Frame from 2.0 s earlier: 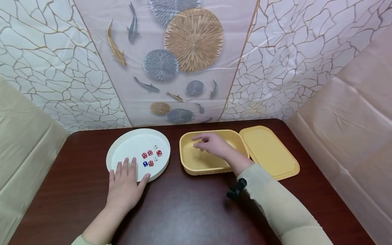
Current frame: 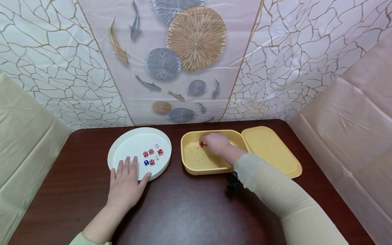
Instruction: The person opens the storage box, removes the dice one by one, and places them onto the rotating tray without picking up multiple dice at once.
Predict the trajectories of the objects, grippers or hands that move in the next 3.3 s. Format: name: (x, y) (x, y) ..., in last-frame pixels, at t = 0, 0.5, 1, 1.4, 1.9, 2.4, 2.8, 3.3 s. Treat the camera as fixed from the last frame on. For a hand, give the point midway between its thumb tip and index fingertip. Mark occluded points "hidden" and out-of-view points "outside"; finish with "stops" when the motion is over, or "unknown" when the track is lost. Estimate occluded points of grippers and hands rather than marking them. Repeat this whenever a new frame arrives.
red die with white pips: (202, 144) (202, 144) (201, 143) (200, 139) (180, 132) (155, 132) (148, 140) (148, 145)
right hand: (206, 145) (206, 145) (205, 143) (204, 139) (184, 133) (160, 133) (154, 140) (155, 144)

